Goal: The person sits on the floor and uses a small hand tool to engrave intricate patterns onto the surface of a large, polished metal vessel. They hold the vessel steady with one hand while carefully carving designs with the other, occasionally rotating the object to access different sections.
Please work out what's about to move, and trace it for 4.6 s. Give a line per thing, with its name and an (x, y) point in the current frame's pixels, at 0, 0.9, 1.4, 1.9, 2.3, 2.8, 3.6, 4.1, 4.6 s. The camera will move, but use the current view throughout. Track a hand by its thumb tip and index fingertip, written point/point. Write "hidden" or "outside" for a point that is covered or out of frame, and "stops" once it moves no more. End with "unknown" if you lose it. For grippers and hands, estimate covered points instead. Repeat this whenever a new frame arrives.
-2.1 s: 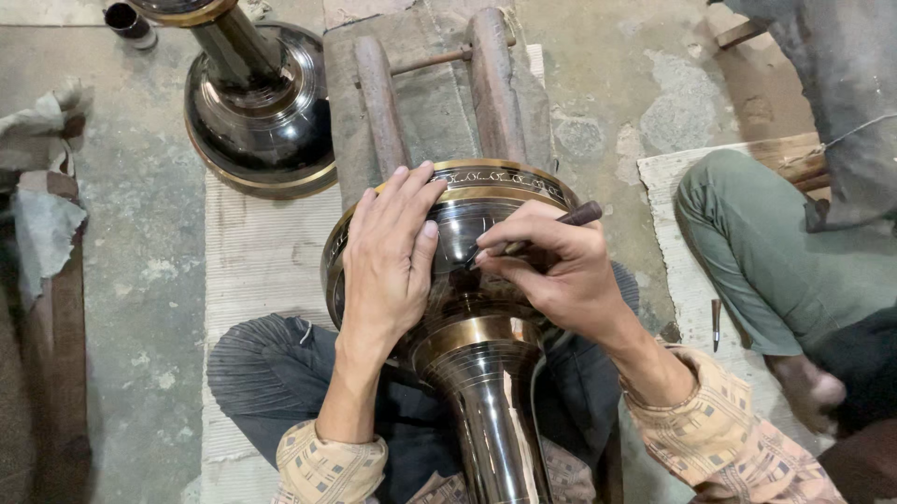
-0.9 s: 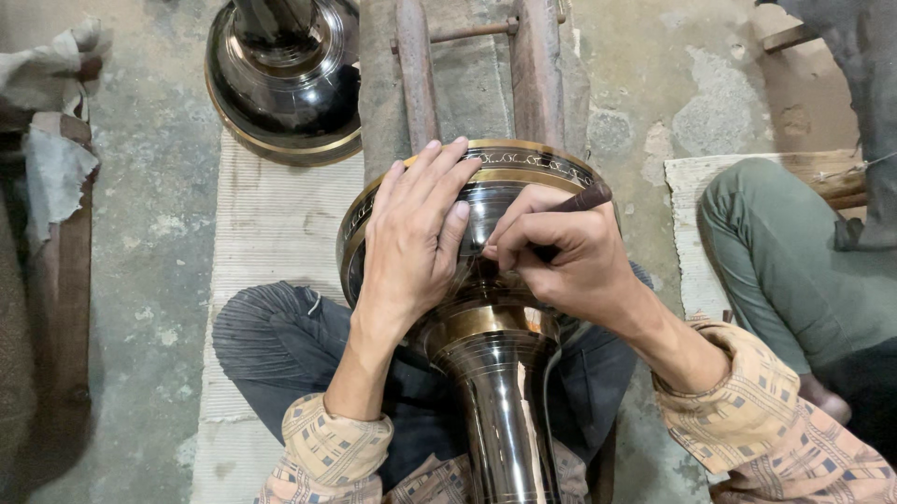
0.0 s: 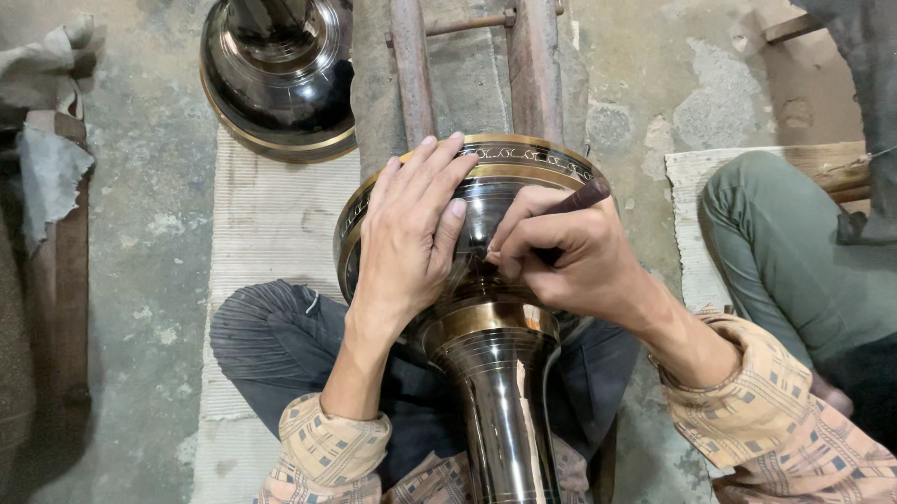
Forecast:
black and gold metal vase: (474, 270) (475, 270) (478, 271) (484, 270) (491, 271) (512, 266) (507, 263) (500, 261) (497, 263)
dark-handled engraving tool: (549, 217) (556, 229) (571, 247) (588, 265) (593, 270) (628, 283) (624, 295) (616, 301) (603, 307)
right hand: (518, 254)/(512, 266) (519, 265)/(516, 273) (535, 278)/(531, 288) (544, 289)/(541, 297) (551, 291)/(546, 299) (582, 265)/(612, 249) (578, 269)/(587, 273) (565, 276)/(574, 283) (549, 284)/(558, 294)

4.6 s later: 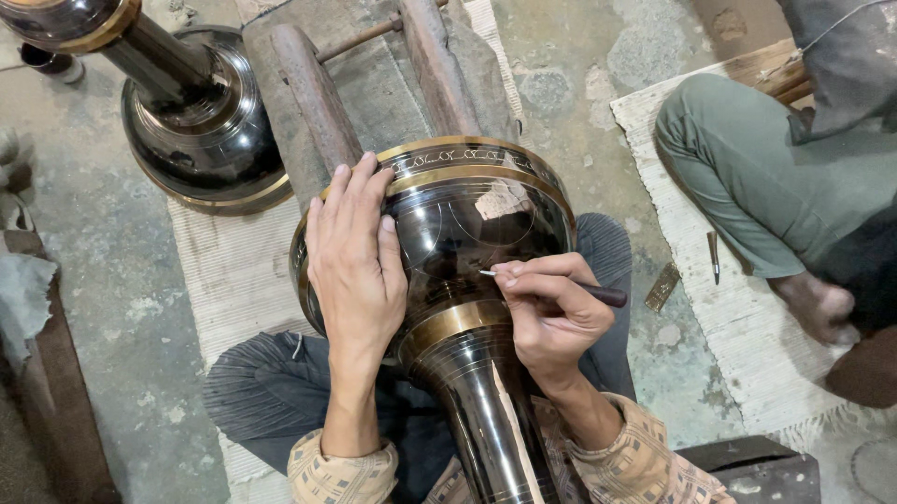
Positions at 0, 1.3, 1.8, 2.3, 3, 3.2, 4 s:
black and gold metal vase: (439, 270) (425, 288) stops
dark-handled engraving tool: (555, 284) (486, 217) (469, 215) (472, 217) (478, 221) (478, 221) (498, 233)
right hand: (499, 275)/(508, 284) (441, 252)/(432, 244) (433, 255)/(422, 254) (444, 255)/(424, 262) (453, 257)/(433, 268) (453, 259)/(438, 272) (478, 272)/(460, 283)

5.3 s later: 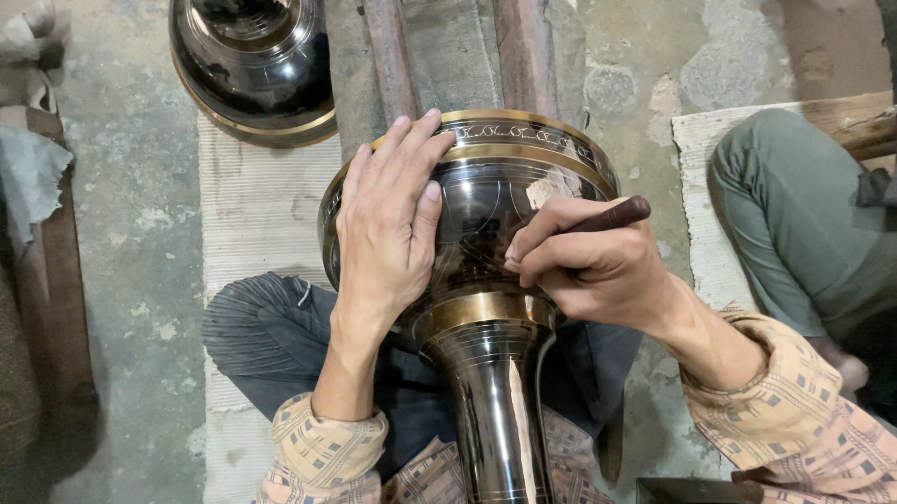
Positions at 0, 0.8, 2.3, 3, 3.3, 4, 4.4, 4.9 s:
dark-handled engraving tool: (577, 234) (584, 234) (616, 270) (611, 276) (609, 279) (602, 284) stops
right hand: (538, 265)/(526, 273) (536, 261)/(528, 271) (555, 240)/(567, 243) (550, 245)/(558, 254) (548, 247)/(553, 257) (543, 254)/(545, 267) stops

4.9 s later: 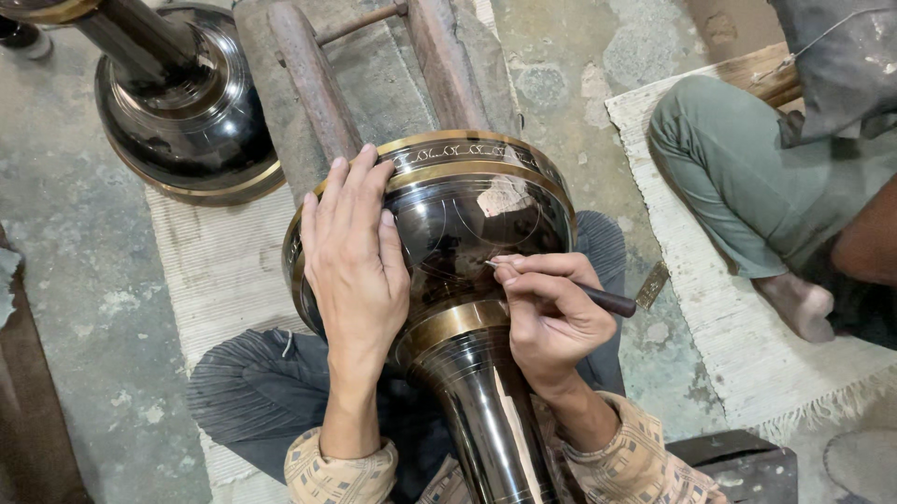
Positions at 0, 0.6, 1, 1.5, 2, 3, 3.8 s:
dark-handled engraving tool: (562, 284) (557, 289) (553, 291) (550, 294) (580, 272) (605, 182) (584, 217)
left hand: (383, 216)/(386, 160) (383, 214)/(386, 160) (382, 215)/(385, 159) (383, 215)/(386, 160) (388, 218)/(390, 166) (542, 473)/(524, 470) (535, 467)/(535, 467)
right hand: (504, 270)/(508, 281) (500, 275)/(503, 287) (496, 279)/(499, 291) (489, 284)/(492, 297) (531, 271)/(540, 279) (559, 184)/(557, 190) (529, 227)/(536, 193)

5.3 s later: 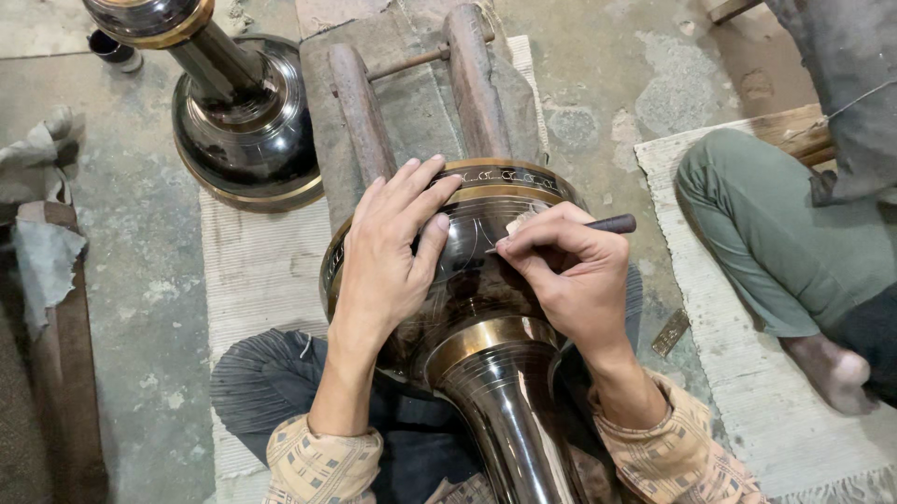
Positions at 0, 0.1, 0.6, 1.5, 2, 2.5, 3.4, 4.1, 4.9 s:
dark-handled engraving tool: (562, 235) (562, 235) (561, 237) (567, 257) (567, 271) (569, 285) (538, 260) (503, 237) (504, 244)
right hand: (504, 244)/(507, 244) (505, 243)/(507, 243) (506, 246)/(508, 246) (510, 266)/(515, 273) (511, 279)/(518, 287) (514, 293)/(519, 301) (490, 285)/(490, 286) (466, 268)/(452, 272) (474, 279)/(460, 285)

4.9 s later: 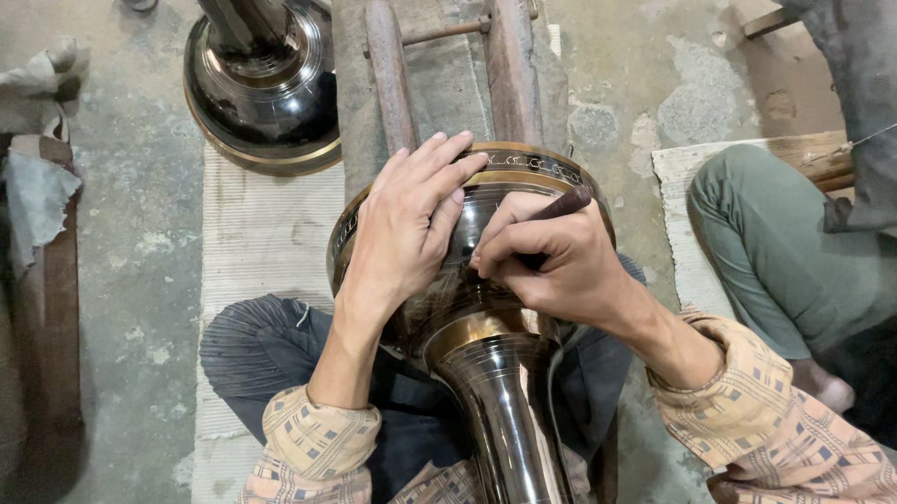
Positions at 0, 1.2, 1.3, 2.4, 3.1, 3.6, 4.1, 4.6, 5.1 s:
black and gold metal vase: (469, 276) (470, 277) (471, 277) (489, 267) stops
dark-handled engraving tool: (534, 228) (557, 248) (559, 249) (613, 272) (612, 280) (610, 284) (604, 288) (597, 294) (589, 301)
right hand: (497, 261)/(485, 265) (524, 282)/(514, 289) (526, 283)/(516, 291) (561, 257)/(575, 256) (561, 260)/(570, 266) (555, 263)/(567, 269) (549, 269)/(558, 278) (540, 278)/(550, 285) (531, 286)/(540, 297)

